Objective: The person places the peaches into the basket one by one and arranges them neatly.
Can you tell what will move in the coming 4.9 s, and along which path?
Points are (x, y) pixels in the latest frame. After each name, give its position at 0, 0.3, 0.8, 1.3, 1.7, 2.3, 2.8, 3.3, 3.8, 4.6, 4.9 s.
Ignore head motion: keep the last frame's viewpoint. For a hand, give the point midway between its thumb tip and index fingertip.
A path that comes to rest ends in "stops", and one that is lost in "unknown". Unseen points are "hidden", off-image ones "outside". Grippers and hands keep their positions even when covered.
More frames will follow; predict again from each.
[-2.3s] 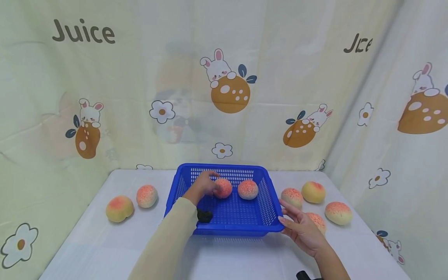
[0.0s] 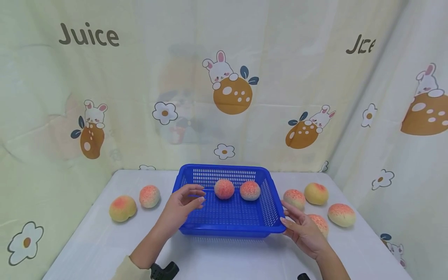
left hand: (211, 192) (201, 194) (179, 191) (156, 190) (146, 191) (140, 191) (134, 193) (136, 197) (136, 199) (136, 199) (138, 196)

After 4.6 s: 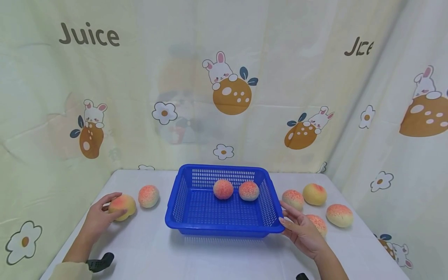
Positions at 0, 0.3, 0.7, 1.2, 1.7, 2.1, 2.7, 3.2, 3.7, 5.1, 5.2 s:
yellow peach with red blush: (122, 208) (125, 204) (128, 199) (131, 194) (139, 186) (146, 182) (158, 174) (168, 172) (177, 171) (194, 175) (195, 176)
left hand: (135, 199) (137, 196) (140, 191) (143, 185) (149, 178) (155, 173) (168, 167) (180, 165) (188, 164) (204, 172) (205, 173)

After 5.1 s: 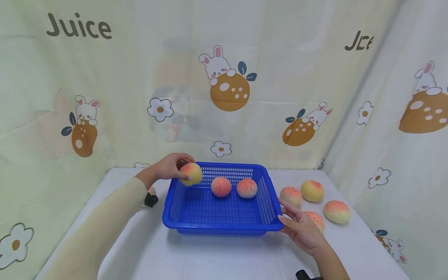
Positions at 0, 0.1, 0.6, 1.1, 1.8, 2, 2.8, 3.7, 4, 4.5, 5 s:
yellow peach with red blush: (191, 173) (192, 174) (195, 178) (195, 180) (194, 183) (194, 184) (194, 189) stops
left hand: (202, 170) (203, 171) (206, 175) (207, 177) (208, 181) (207, 183) (205, 181) (194, 182) (190, 183) (182, 184) (170, 187)

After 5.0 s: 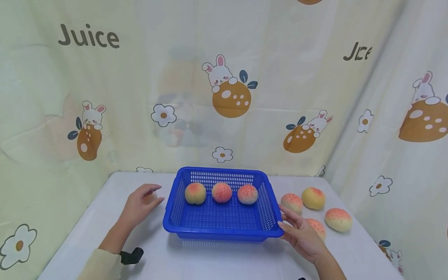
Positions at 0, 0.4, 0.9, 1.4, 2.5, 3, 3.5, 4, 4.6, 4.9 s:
left hand: (172, 191) (161, 190) (157, 190) (157, 193) (158, 193) (158, 196) (158, 199) (158, 201) (158, 199) (161, 197)

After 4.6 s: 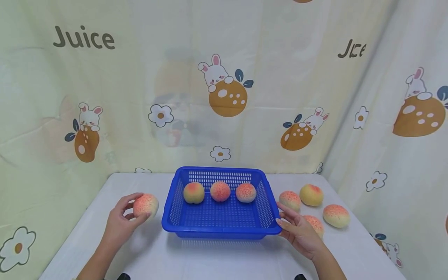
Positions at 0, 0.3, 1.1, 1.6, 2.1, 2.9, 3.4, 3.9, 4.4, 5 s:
pale peach with pink speckles: (146, 206) (148, 204) (173, 201) (195, 199) (213, 198) (237, 200) (245, 203) (248, 204) (248, 205) (251, 207)
left hand: (157, 200) (159, 197) (182, 195) (202, 193) (218, 190) (244, 192) (253, 195) (256, 196) stops

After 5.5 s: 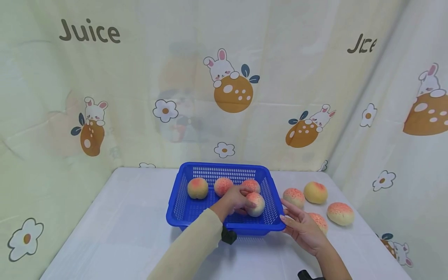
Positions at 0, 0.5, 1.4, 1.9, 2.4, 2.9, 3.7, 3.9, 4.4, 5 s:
left hand: (260, 197) (260, 198) (260, 195) (255, 193) (252, 192) (242, 189) (206, 185) (193, 184) (174, 188) (174, 192)

